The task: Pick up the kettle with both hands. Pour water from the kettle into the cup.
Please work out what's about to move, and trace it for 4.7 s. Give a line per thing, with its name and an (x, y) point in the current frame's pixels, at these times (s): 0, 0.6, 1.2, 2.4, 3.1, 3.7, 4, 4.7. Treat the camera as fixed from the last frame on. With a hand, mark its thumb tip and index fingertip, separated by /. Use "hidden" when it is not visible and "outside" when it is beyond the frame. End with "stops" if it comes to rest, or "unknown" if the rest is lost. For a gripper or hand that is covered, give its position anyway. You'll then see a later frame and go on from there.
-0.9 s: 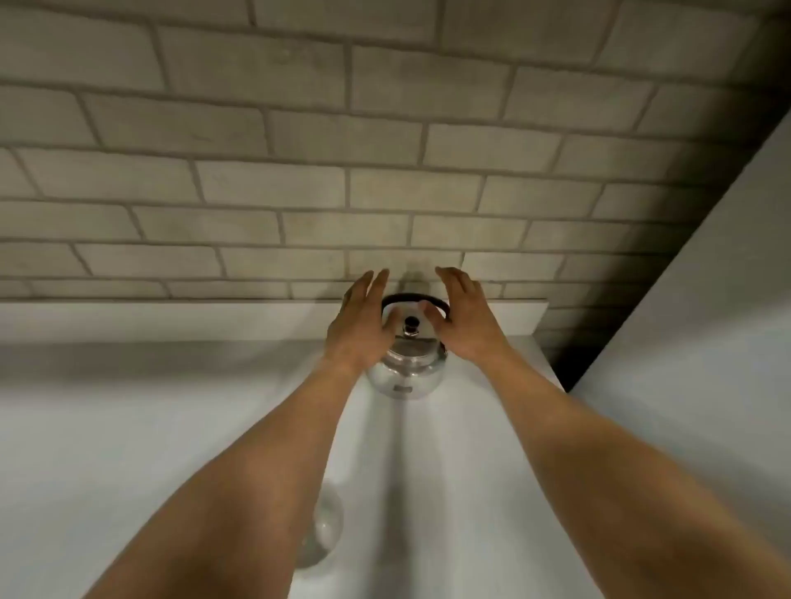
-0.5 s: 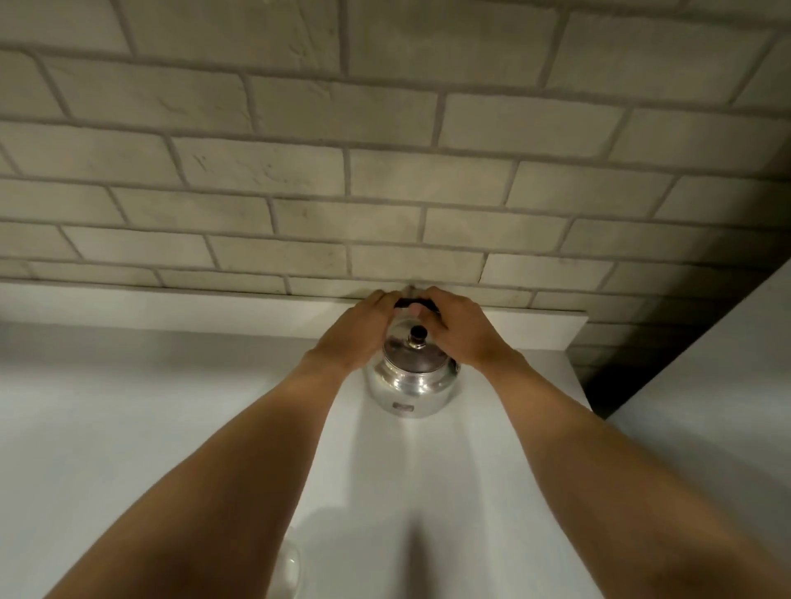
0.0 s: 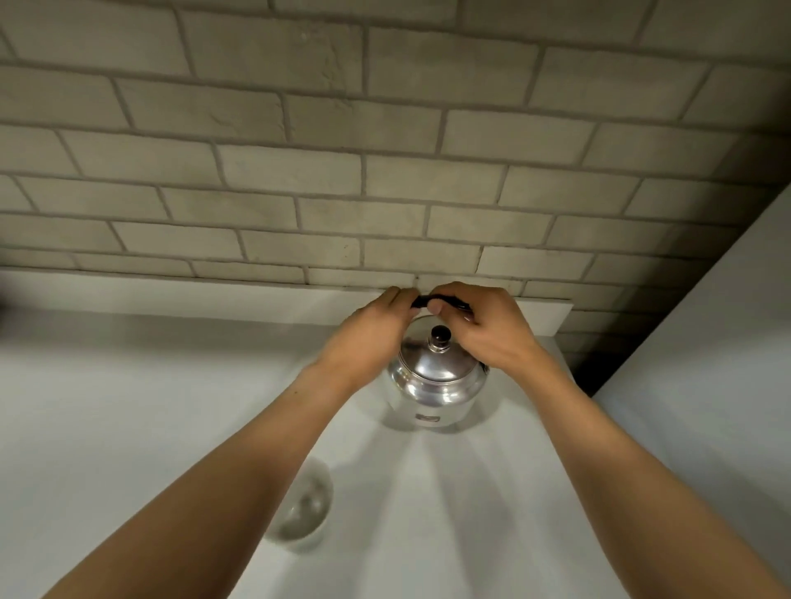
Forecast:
silver metal kettle with black handle: (436, 368) (445, 499) (443, 527) (447, 506) (457, 492) stops
left hand: (413, 311)/(414, 297) (433, 533)/(426, 475) (429, 556)/(416, 495) (412, 531)/(398, 476) (425, 521)/(407, 465) (422, 522)/(406, 464) (423, 529)/(409, 467) (422, 518)/(404, 461)
right hand: (435, 300)/(426, 297) (435, 417)/(429, 407) (393, 448)/(386, 430) (292, 457)/(302, 441) (287, 458)/(301, 449) (279, 459)/(300, 453) (273, 467)/(297, 459) (266, 468)/(292, 457)

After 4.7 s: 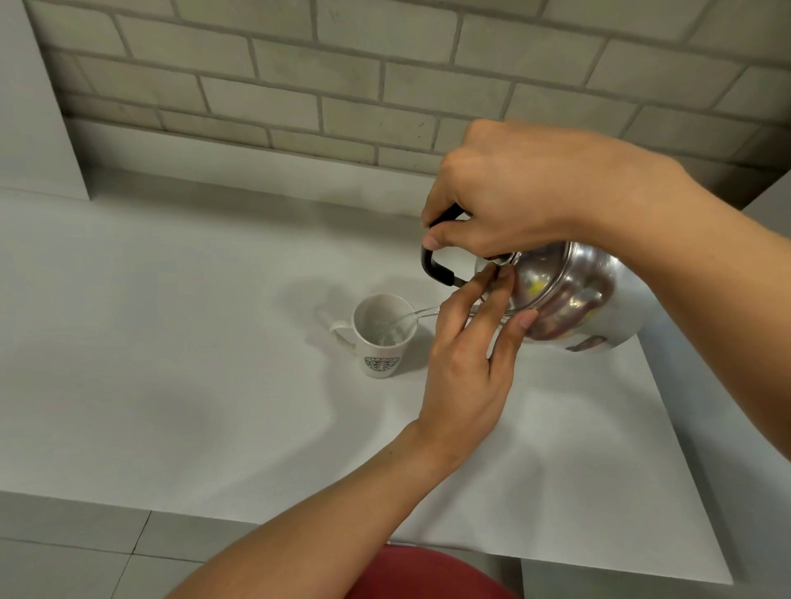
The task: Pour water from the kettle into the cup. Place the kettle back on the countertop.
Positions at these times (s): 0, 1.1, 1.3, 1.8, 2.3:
silver metal kettle with black handle: (557, 283) (516, 315) (519, 317) (516, 306) (481, 228)
left hand: (516, 313)/(502, 272) (498, 336)/(491, 300) (487, 312)/(475, 297) (493, 241)/(506, 220) (461, 177)/(471, 166)
right hand: (415, 239)/(424, 245) (463, 237)/(455, 227) (496, 237)/(488, 220) (528, 236)/(518, 219) (529, 194)/(518, 185)

